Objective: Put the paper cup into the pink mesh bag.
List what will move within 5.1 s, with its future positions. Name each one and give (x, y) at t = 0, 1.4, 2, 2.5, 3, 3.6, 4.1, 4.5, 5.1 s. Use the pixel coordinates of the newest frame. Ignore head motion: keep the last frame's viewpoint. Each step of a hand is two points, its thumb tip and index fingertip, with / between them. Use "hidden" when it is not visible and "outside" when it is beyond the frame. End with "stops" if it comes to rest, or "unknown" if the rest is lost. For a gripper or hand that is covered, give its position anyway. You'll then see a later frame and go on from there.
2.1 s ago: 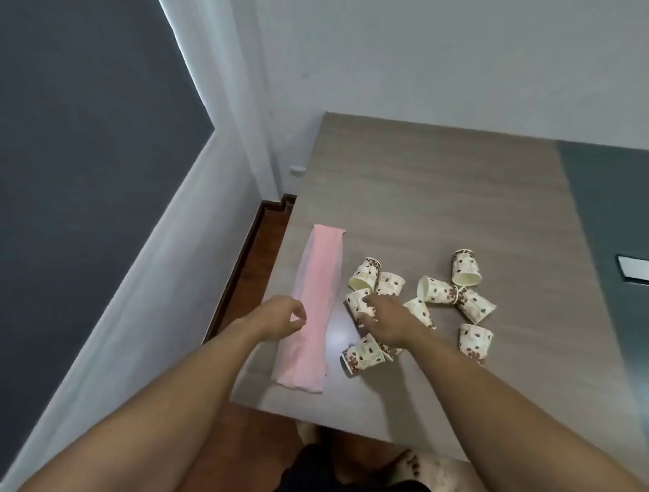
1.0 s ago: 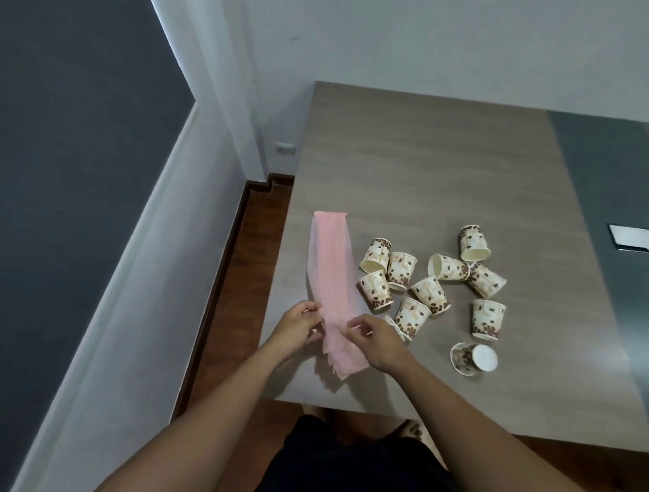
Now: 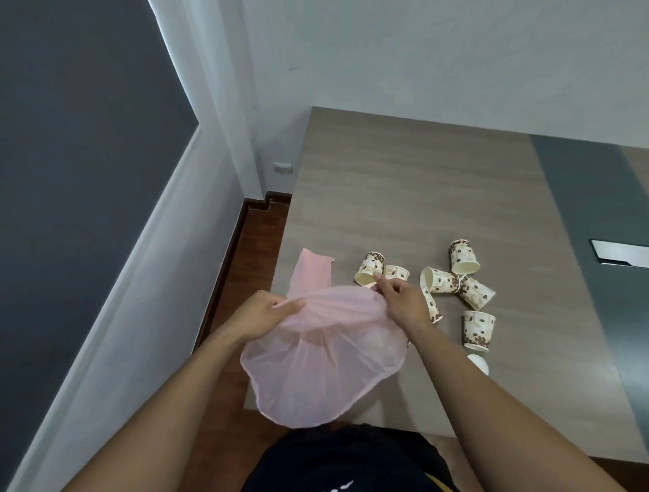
pink mesh bag: (324, 343) (335, 327) (334, 312) (335, 335) (332, 325) (372, 308) (377, 319) (383, 317) (370, 315)
coffee-bean patterned paper cup: (401, 331) (401, 331) (401, 331) (391, 329) (371, 302) (342, 315) (359, 321) stops
coffee-bean patterned paper cup: (477, 365) (477, 365) (477, 365) (477, 365) (477, 365) (477, 365) (477, 365) (465, 364) (418, 296)
left hand: (306, 300)/(275, 316) (334, 256)/(336, 280) (312, 262)/(313, 284) (308, 283)/(315, 298) (318, 269)/(320, 288) (336, 266)/(348, 277) (343, 267)/(347, 283) (354, 270)/(364, 283) (351, 267)/(351, 288)
right hand: (377, 273)/(375, 297) (334, 311)/(347, 319) (389, 293)/(384, 299) (392, 329)/(404, 320) (386, 287)/(394, 307) (328, 315)/(337, 320) (423, 297)/(428, 304) (448, 375)/(480, 360) (416, 301)/(413, 281)

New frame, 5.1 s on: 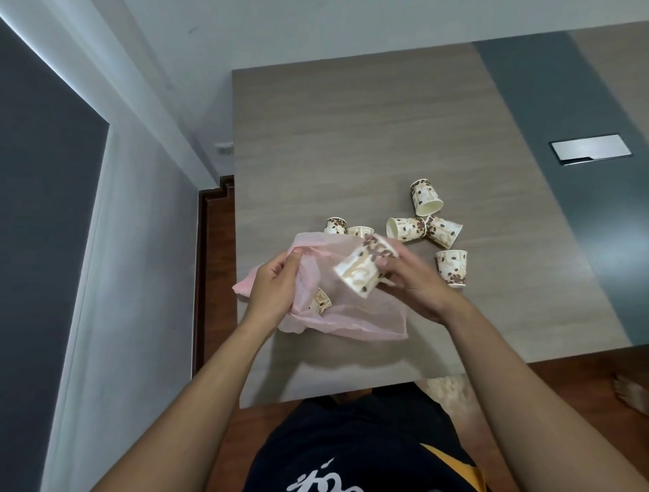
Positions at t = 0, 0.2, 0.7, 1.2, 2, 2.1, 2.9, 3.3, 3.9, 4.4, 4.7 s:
pink mesh bag: (330, 292) (319, 286) (325, 292) (328, 297) (324, 306) (324, 305) (311, 302) (311, 297) (347, 290) (367, 295) (369, 292)
coffee-bean patterned paper cup: (365, 265) (330, 293) (320, 312) (332, 296) (334, 292) (336, 293) (325, 302) hidden hidden hidden hidden
coffee-bean patterned paper cup: (394, 260) (394, 260) (394, 260) (390, 256) (382, 250) (365, 260) (338, 312) (337, 303) (370, 292) (385, 291) (389, 287)
coffee-bean patterned paper cup: (452, 268) (452, 268) (452, 268) (452, 268) (452, 268) (452, 268) (452, 268) (452, 268) (449, 265) (436, 277) (369, 296)
left hand: (295, 249)/(304, 269) (297, 247)/(308, 263) (286, 255)/(305, 263) (272, 275)/(263, 237) (327, 300)/(291, 268) (317, 297)/(298, 261) (299, 306)/(311, 281) (317, 308)/(321, 270) (348, 298)/(340, 259) (362, 306)/(349, 267) (370, 307)/(361, 266)
right hand: (372, 266)/(366, 244) (327, 291)/(334, 287) (316, 300)/(338, 326) (360, 255)/(363, 268) (377, 259)/(385, 263) (369, 269)/(368, 269) (331, 317)/(342, 320) (330, 308)/(351, 319) (446, 275)/(456, 256) (436, 278)/(444, 276) (379, 314)/(367, 287)

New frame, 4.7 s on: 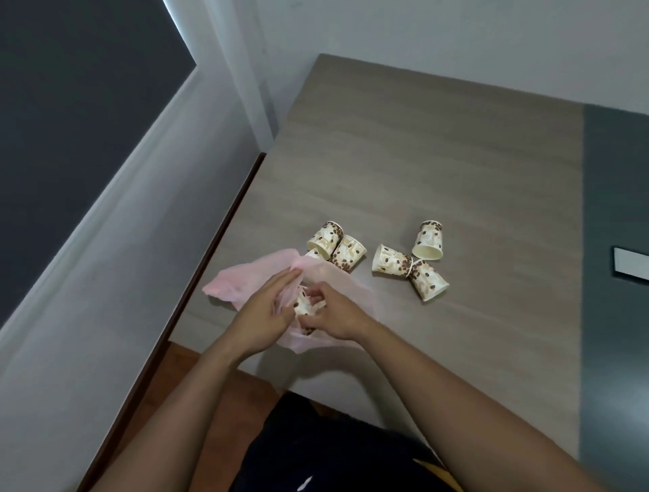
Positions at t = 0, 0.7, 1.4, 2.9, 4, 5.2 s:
pink mesh bag: (292, 296) (295, 300) (307, 299) (292, 299) (293, 295) (300, 291)
coffee-bean patterned paper cup: (316, 301) (330, 297) (337, 298) (324, 302) (329, 285) (334, 289)
coffee-bean patterned paper cup: (429, 281) (429, 281) (433, 278) (301, 301) hidden hidden
coffee-bean patterned paper cup: (391, 262) (391, 262) (391, 262) (385, 267) (303, 307) (307, 283)
coffee-bean patterned paper cup: (348, 253) (348, 253) (348, 253) (348, 253) (348, 253) (357, 237)
left hand: (285, 309)/(298, 270) (279, 315)/(290, 272) (281, 317)/(290, 268) (267, 293)/(253, 278) (264, 300)/(271, 265) (264, 297)/(274, 260)
right hand: (297, 322)/(307, 294) (338, 278)/(347, 297) (418, 291)/(447, 289) (384, 279)/(393, 255) (305, 325)/(310, 295) (370, 240)/(368, 244)

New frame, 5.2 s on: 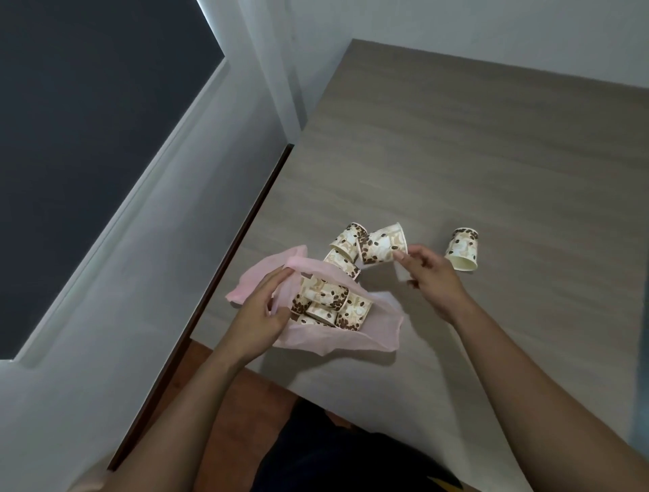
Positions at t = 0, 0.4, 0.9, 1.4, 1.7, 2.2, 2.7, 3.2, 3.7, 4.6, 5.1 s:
pink mesh bag: (318, 304) (316, 304) (318, 307) (328, 308) (321, 304) (315, 304) (309, 306) (306, 304) (306, 303) (305, 307) (295, 310)
coffee-bean patterned paper cup: (353, 312) (360, 307) (357, 310) (355, 313) (354, 314) hidden hidden hidden (339, 310) hidden hidden
coffee-bean patterned paper cup: (383, 244) (319, 323) (314, 303) (323, 305) (318, 306) hidden hidden hidden hidden hidden hidden
coffee-bean patterned paper cup: (462, 249) (462, 249) (462, 249) (461, 249) (451, 258) (332, 314) (305, 308) (304, 314) (301, 310) hidden hidden
coffee-bean patterned paper cup: (348, 239) (348, 239) (348, 239) (348, 239) (348, 239) (348, 239) (348, 239) (348, 239) (347, 240) (329, 295) (291, 304)
left hand: (281, 309)/(293, 270) (272, 312)/(290, 269) (281, 313)/(299, 271) (291, 304)/(306, 262) (277, 307)/(291, 270) (279, 309)/(296, 271) (274, 314)/(289, 275) (272, 308)/(283, 270) (265, 304)/(274, 266) (262, 316)/(272, 270) (264, 319)/(271, 273)
right hand: (397, 252)/(395, 257) (332, 329)/(340, 341) (328, 297)/(326, 306) (455, 279)/(453, 246) (458, 271)/(454, 250) (353, 301)/(349, 306) (318, 309)/(330, 323) (331, 303)/(328, 328) (348, 248)/(353, 232) (346, 290)/(341, 286) (321, 286)/(312, 303)

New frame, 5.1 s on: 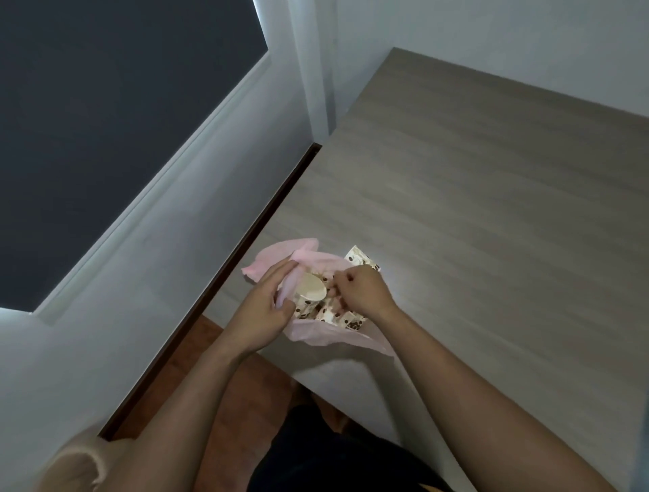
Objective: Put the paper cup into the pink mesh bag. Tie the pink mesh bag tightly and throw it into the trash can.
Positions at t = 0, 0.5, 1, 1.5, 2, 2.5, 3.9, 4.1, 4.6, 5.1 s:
pink mesh bag: (318, 296) (323, 301) (324, 305) (314, 291) (314, 279) (326, 261) (349, 190) (352, 213) (349, 252) (347, 265)
coffee-bean patterned paper cup: (311, 292) (311, 303) (310, 305) hidden hidden hidden hidden hidden hidden hidden
coffee-bean patterned paper cup: (361, 259) (355, 266) (362, 240) (315, 299) (297, 286) (297, 274) hidden hidden hidden hidden
left hand: (288, 301)/(298, 258) (278, 312)/(289, 270) (280, 314)/(289, 268) (283, 293)/(287, 247) (257, 279)/(269, 230) (256, 236)/(284, 198) (273, 84)/(297, 88) (332, 105)/(356, 152) (387, 216)/(376, 234) (373, 185)/(369, 231)
right hand: (342, 278)/(332, 294) (354, 276)/(350, 257) (371, 237)/(374, 252) (311, 328)/(308, 320) (360, 281)/(392, 260) (403, 234)/(408, 263) (515, 180)/(505, 204) (482, 170)/(472, 187) (415, 179)/(390, 197) (443, 195)/(398, 204)

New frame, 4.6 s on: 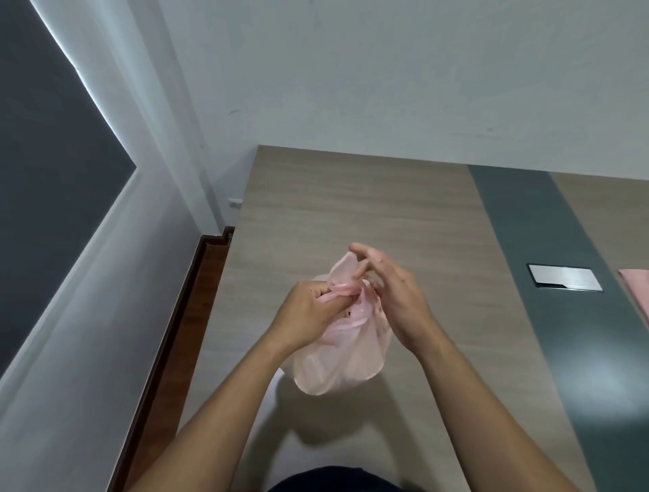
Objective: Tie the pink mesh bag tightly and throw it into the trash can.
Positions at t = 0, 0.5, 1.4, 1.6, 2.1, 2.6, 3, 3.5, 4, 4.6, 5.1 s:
pink mesh bag: (339, 335) (344, 347) (342, 376) (345, 373) (319, 364) (309, 396) (319, 390) (315, 403) (312, 347) (325, 354) (329, 361)
left hand: (355, 292)/(351, 309) (339, 273)/(347, 310) (354, 305)/(351, 307) (351, 305)/(337, 315) (339, 304)/(339, 316) (327, 295)/(325, 313) (321, 317)/(314, 340) (321, 317)/(320, 342) (281, 316)/(285, 336) (279, 282)/(292, 305) (324, 313)/(327, 311)
right hand: (368, 258)/(352, 277) (393, 263)/(361, 280) (355, 299)/(333, 327) (367, 285)/(349, 335) (351, 312)/(345, 329) (339, 339)/(330, 352) (312, 374)/(341, 369) (325, 337)/(325, 357) (355, 335)/(346, 341) (370, 286)/(363, 320) (348, 312)/(335, 297)

